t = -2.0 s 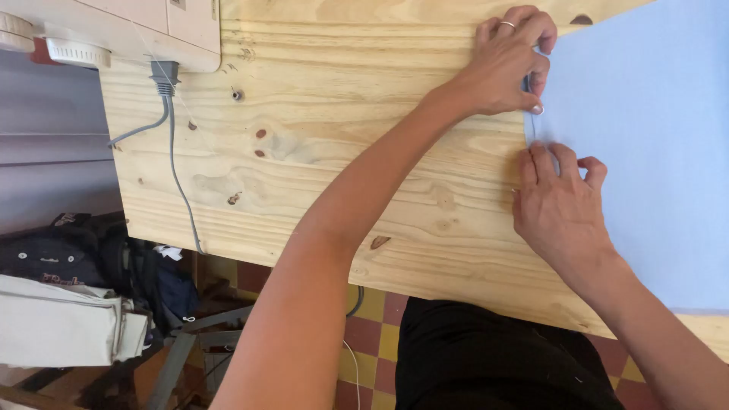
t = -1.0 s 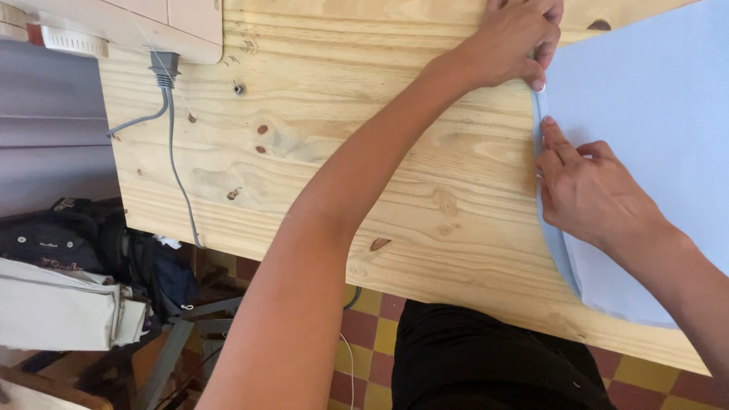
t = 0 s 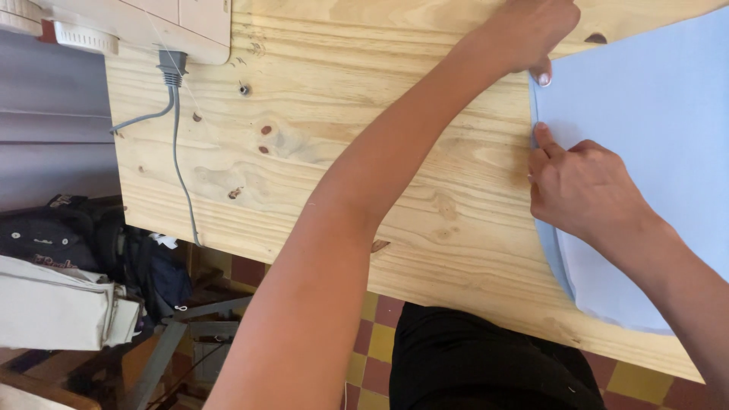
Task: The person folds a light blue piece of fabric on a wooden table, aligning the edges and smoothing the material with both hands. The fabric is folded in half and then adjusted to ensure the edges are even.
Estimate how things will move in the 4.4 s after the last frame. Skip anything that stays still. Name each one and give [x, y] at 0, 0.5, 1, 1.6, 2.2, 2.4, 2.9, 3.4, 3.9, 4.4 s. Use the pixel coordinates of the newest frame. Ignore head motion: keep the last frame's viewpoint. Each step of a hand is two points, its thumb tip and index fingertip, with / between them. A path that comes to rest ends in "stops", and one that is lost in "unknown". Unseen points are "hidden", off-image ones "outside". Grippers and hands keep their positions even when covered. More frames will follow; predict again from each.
light blue fabric piece: [649, 165] [683, 182] [699, 178] [712, 187] [713, 207] [714, 211] outside outside [722, 206] [708, 191]
left hand: [531, 84]/[537, 47] [545, 87]/[563, 26] [544, 84]/[553, 35] [548, 75]/[554, 25] [508, 213]/[524, 199] [537, 210]/[543, 201] [552, 192]/[544, 186] [551, 210]/[554, 176] [553, 146]/[539, 135] [554, 164]/[563, 130]
right hand: [555, 172]/[554, 179] [565, 135]/[534, 98] [550, 123]/[533, 98] [565, 175]/[551, 156] [671, 300]/[699, 252] [699, 300]/[723, 253] outside outside [713, 278]/[718, 235] [545, 104]/[552, 99]

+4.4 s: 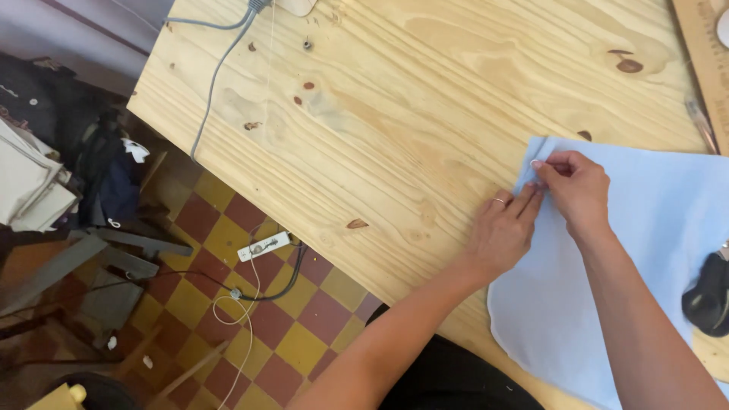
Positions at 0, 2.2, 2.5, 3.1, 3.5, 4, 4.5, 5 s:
light blue fabric piece: [621, 273] [659, 277] [620, 296] [619, 301] [629, 313] [594, 283] [613, 298] [597, 289]
left hand: [524, 214]/[541, 190] outside [588, 376]/[571, 346] [556, 251]/[538, 251] [502, 257]/[497, 263] [517, 237]/[497, 224] [541, 280]/[530, 269] [567, 263]/[559, 249]
right hand: [536, 165]/[542, 164] outside outside outside outside outside outside outside

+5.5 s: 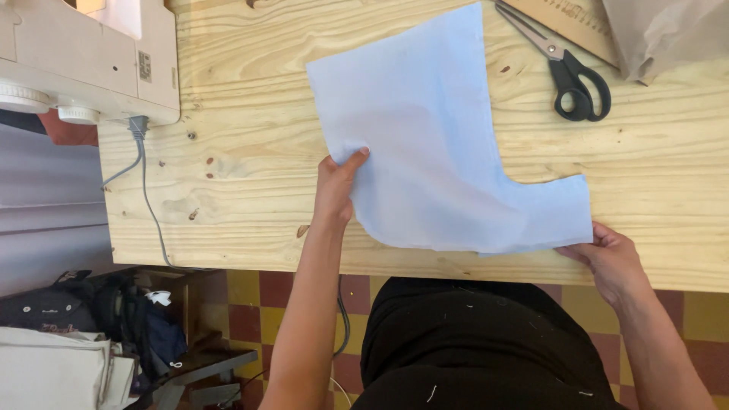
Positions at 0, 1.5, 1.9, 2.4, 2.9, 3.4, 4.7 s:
light blue fabric piece: [427, 148] [403, 108] [424, 109] [411, 110] [391, 87] [406, 105] [391, 149]
left hand: [367, 149]/[367, 144] [333, 144]/[304, 142] [314, 139]/[302, 137] [313, 157]/[309, 156] [202, 90]/[197, 89] [319, 164]/[293, 170] [345, 225]/[347, 225]
right hand: [566, 247]/[565, 225] [469, 232]/[470, 219] [534, 95]/[547, 89] unknown

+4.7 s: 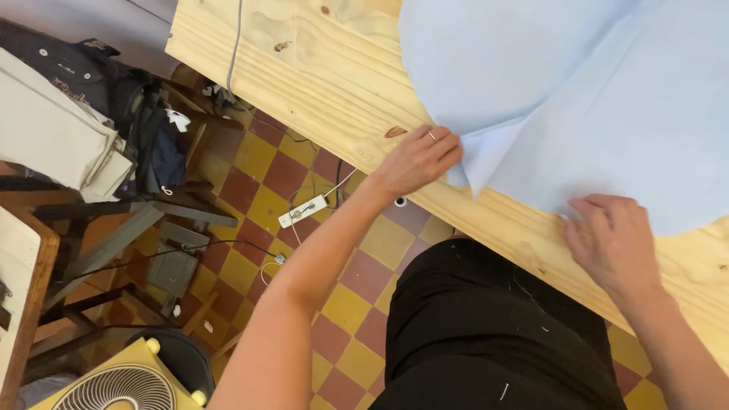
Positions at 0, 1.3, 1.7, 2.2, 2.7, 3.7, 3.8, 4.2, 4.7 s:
light blue fabric piece: [564, 91] [540, 120] [533, 125] [526, 135] [531, 137] [524, 137] stops
left hand: [453, 146]/[455, 149] [453, 199]/[448, 193] [391, 184]/[393, 192] [454, 210]/[452, 209] [459, 201]/[455, 203] [459, 206]/[456, 204] [453, 204]/[450, 201] [449, 215]/[461, 211] [446, 216]/[458, 205]
right hand: [568, 219]/[574, 200] [476, 219]/[472, 201] [479, 221]/[475, 203] [485, 220]/[482, 203] [476, 219]/[480, 205] [477, 210]/[478, 207] [477, 207]/[479, 208] stops

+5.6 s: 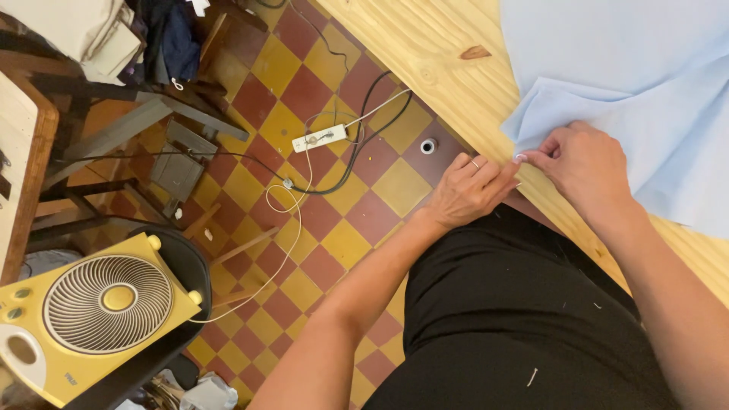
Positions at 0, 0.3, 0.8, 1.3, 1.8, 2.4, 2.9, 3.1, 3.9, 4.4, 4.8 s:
light blue fabric piece: [627, 91] [629, 92] [628, 91] [632, 91] [633, 89] [639, 91] [642, 91] [644, 93] [642, 94] [644, 97] [646, 101]
left hand: [520, 179]/[520, 156] [524, 182]/[525, 161] [524, 175]/[520, 161] [529, 157]/[519, 155] [533, 159]/[518, 155] [533, 162]/[515, 159] [501, 159]/[517, 163] [499, 169]/[531, 169] [552, 215]/[543, 172] [531, 202]/[552, 173] [531, 204]/[559, 174]
right hand: [522, 155]/[547, 161] [522, 151]/[547, 162] [557, 175]/[570, 168] [559, 168]/[567, 168] [555, 173]/[567, 176] [558, 173]/[568, 175] [560, 175]/[573, 179] [558, 177]/[577, 185] [556, 177]/[575, 183] [611, 203]/[622, 187] [619, 194]/[628, 190]

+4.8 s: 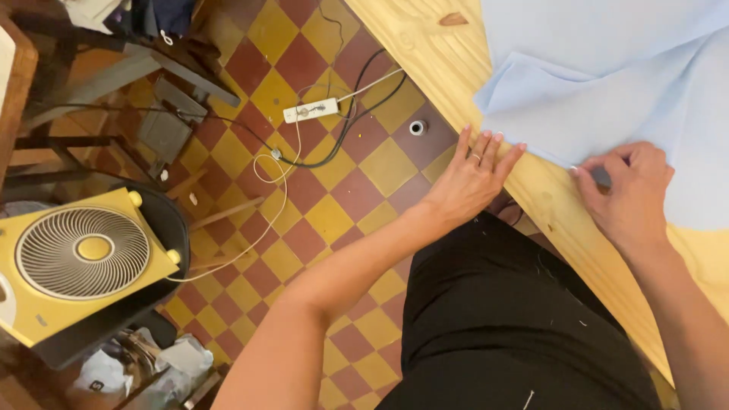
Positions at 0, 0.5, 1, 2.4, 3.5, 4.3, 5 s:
light blue fabric piece: [609, 80] [624, 85] [627, 79] [650, 86] [652, 92] [649, 90] [644, 94]
left hand: [495, 176]/[522, 147] [506, 176]/[537, 149] [494, 170]/[506, 137] [542, 192]/[564, 168] [543, 196]/[565, 171] [541, 198]/[579, 174] [535, 191]/[542, 184]
right hand: [578, 173]/[586, 169] [574, 170]/[582, 172] [570, 169]/[581, 171] [632, 197]/[584, 182] [620, 197]/[618, 190] [605, 197]/[627, 192] [642, 196]/[578, 190]

